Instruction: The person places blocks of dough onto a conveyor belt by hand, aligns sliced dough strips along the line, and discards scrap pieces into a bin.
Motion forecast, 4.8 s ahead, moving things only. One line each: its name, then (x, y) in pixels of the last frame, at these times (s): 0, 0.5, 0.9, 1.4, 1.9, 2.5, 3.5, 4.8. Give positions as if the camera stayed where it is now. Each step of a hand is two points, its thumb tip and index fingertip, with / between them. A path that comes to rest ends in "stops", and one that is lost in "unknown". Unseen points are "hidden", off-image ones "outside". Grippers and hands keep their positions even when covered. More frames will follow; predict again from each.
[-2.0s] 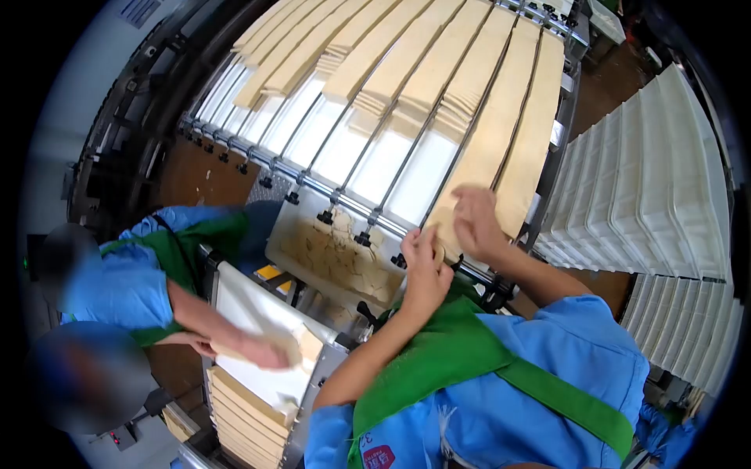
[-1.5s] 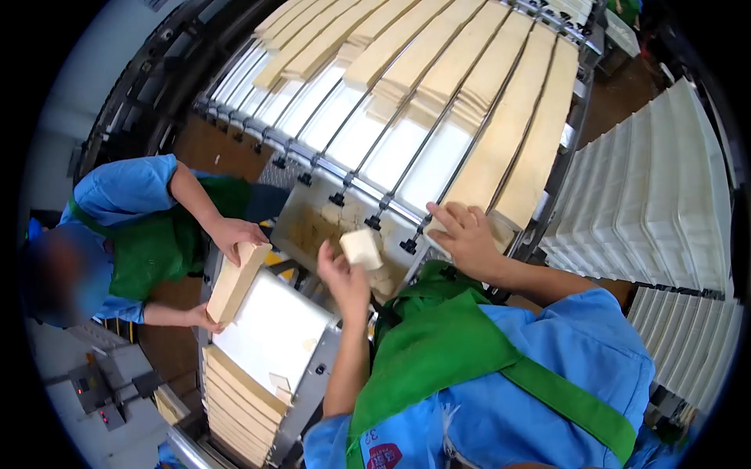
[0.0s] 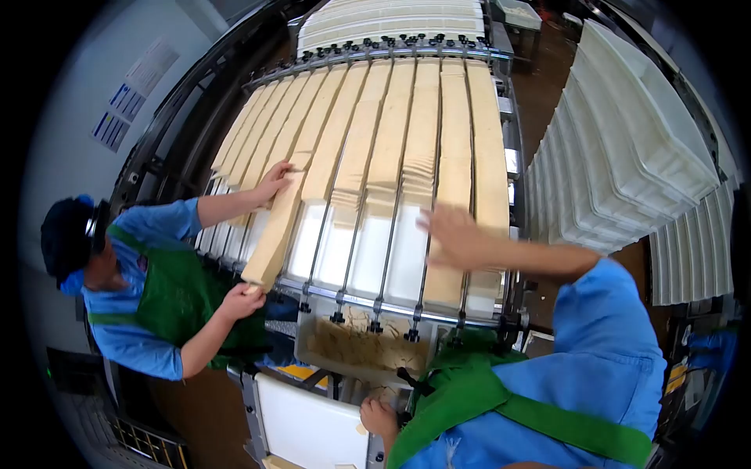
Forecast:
long dough block 1: hidden hidden hidden hidden hidden outside outside (306, 400)
left hand: (381, 403)/(377, 400) (265, 329)/(276, 327) (240, 295)/(255, 296) (283, 329)/(287, 330) (376, 387)/(364, 380) (378, 424)/(372, 419) outside (338, 430)/(304, 429)
right hand: (429, 257)/(421, 220) (445, 79)/(463, 70) (439, 78)/(458, 68) (433, 78)/(445, 70) (438, 294)/(424, 258) (435, 285)/(424, 248) (302, 460)/(284, 449) (309, 341)/(323, 307)

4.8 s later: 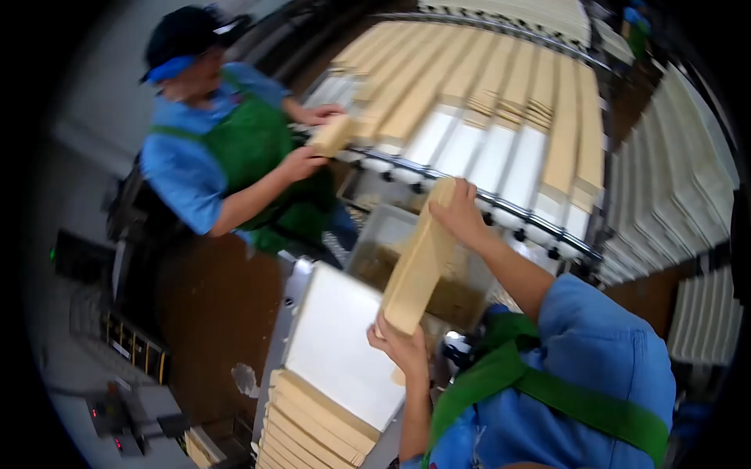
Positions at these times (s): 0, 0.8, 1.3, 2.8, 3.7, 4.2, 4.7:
long dough block 1: (420, 258) (531, 154) (532, 147) stops
long dough block 2: hidden hidden hidden (324, 411) (320, 408) (349, 336) (461, 199)
left hand: (414, 327)/(379, 314) (532, 218)/(511, 191) (521, 202)/(514, 178) (375, 435)/(362, 451) (371, 420)/(350, 436) (383, 382)/(352, 386) (447, 259)/(413, 237)
right hand: (432, 207)/(454, 180) (529, 119)/(536, 115) (525, 129)/(535, 116) (397, 365)/(413, 355) (287, 395)/(277, 376) (330, 309)/(340, 276) (477, 143)/(496, 140)

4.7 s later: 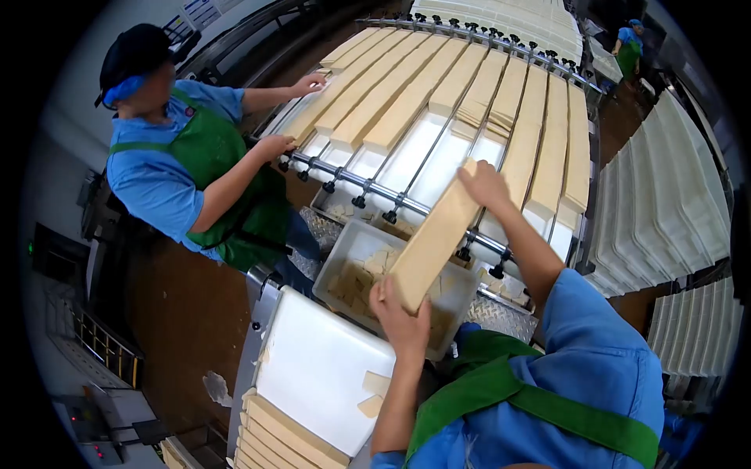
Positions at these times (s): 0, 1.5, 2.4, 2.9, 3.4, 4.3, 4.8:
long dough block 2: (437, 237) (486, 151) stops
long dough block 3: hidden (284, 456) (277, 452) (281, 447) (303, 377) (403, 158) (421, 135)
layered dough offcut: hidden hidden hidden hidden hidden (373, 195) (371, 218)
left hand: (419, 300)/(384, 278) (393, 346)/(374, 341) (324, 452)/(314, 468) (326, 450)/(315, 466) (345, 417)/(315, 420) (382, 205)/(366, 184) (378, 228)/(364, 214)
right hand: (457, 172)/(477, 168) (449, 158)/(451, 144) (298, 445)/(294, 442) (255, 425)/(245, 404) (282, 352)/(284, 319) (418, 131)/(432, 116) (405, 143)/(420, 121)

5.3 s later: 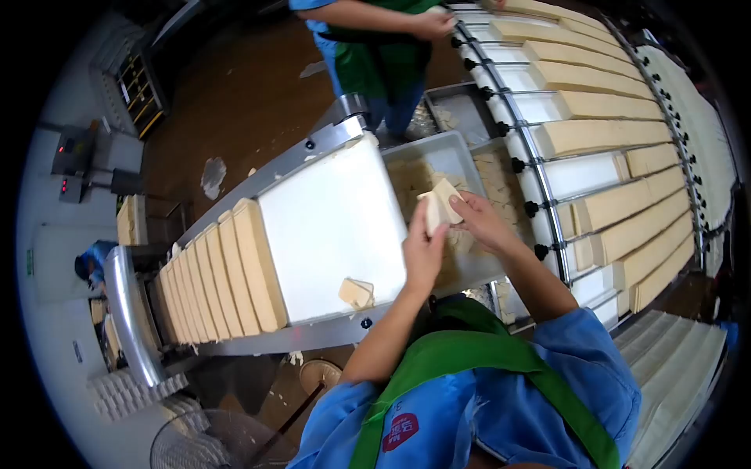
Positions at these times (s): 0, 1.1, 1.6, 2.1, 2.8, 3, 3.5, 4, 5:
long dough block 4: (236, 272) (236, 272) (236, 272) (236, 272) (250, 266) (255, 263) (287, 248) (426, 202) (588, 174)
left hand: (447, 227)/(424, 198) (455, 393)/(480, 373) (491, 403)/(491, 396) (381, 401)/(378, 385) (280, 311)/(256, 314) (281, 309)/(256, 311) (298, 304)/(273, 302) (381, 258)/(351, 231) (562, 199)/(567, 167)
right hand: (452, 198)/(440, 195) (530, 157)/(547, 137) (504, 192)/(509, 175) (509, 190)/(513, 178) (273, 261)/(270, 242) (245, 237)/(244, 212) (266, 217)/(285, 184) (461, 170)/(505, 164) (626, 156)/(631, 163)

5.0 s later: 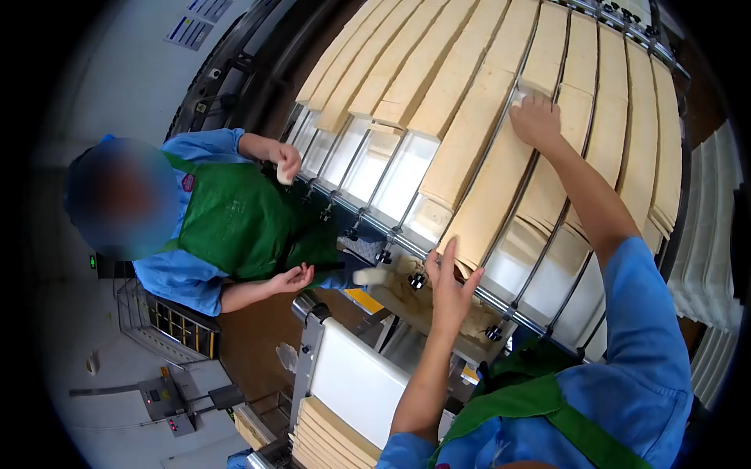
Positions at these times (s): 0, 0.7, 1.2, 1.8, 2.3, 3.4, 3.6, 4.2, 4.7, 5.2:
long dough block 4: (493, 193) (505, 161) (467, 346) (467, 346) (467, 346) (467, 346) (467, 346) (467, 346) hidden hidden
small folded dough scrap: hidden hidden hidden hidden (384, 443) (384, 443) (383, 446) (390, 415) (398, 425) (398, 425)
left hand: (475, 271)/(451, 241) (457, 274)/(447, 252) (432, 383)/(416, 378) (456, 383)/(453, 386) (458, 389)/(455, 391) (413, 398)/(403, 396) (384, 424)/(367, 437) (387, 424)/(374, 420) (382, 448)/(364, 459) (374, 448)/(360, 452)
right hand: (515, 108)/(530, 102) (522, 84)/(539, 66) (648, 104)/(679, 73) (474, 356)/(468, 349) (468, 434)/(459, 425) (476, 376)/(475, 360) (632, 177)/(622, 157) (415, 399)/(412, 388) (352, 408)/(341, 393) (312, 413)/(306, 394)

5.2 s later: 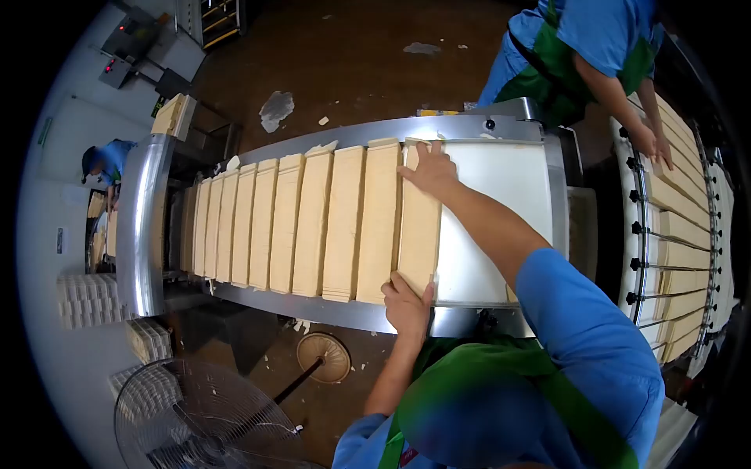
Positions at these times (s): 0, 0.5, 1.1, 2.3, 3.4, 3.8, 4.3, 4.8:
long dough block 5: (419, 223) (499, 222) (642, 284) (669, 365) stops
long dough block 6: (344, 223) (344, 223) (344, 223) (344, 223) (344, 223) (398, 213) (409, 222) (482, 215)
left hand: (431, 288)/(394, 275) (478, 277)/(446, 250) (571, 301)/(577, 271) (628, 379)/(632, 380) (438, 285)/(399, 288) (421, 288)/(383, 281) (428, 284)/(386, 275) (473, 275)/(443, 253)
right hand: (406, 170)/(425, 148) (503, 174)/(537, 165) (643, 261)/(654, 264) (668, 350)/(672, 351) (614, 269)/(614, 269) (500, 234)/(501, 224) (389, 170)/(403, 143) (509, 181)/(540, 169)

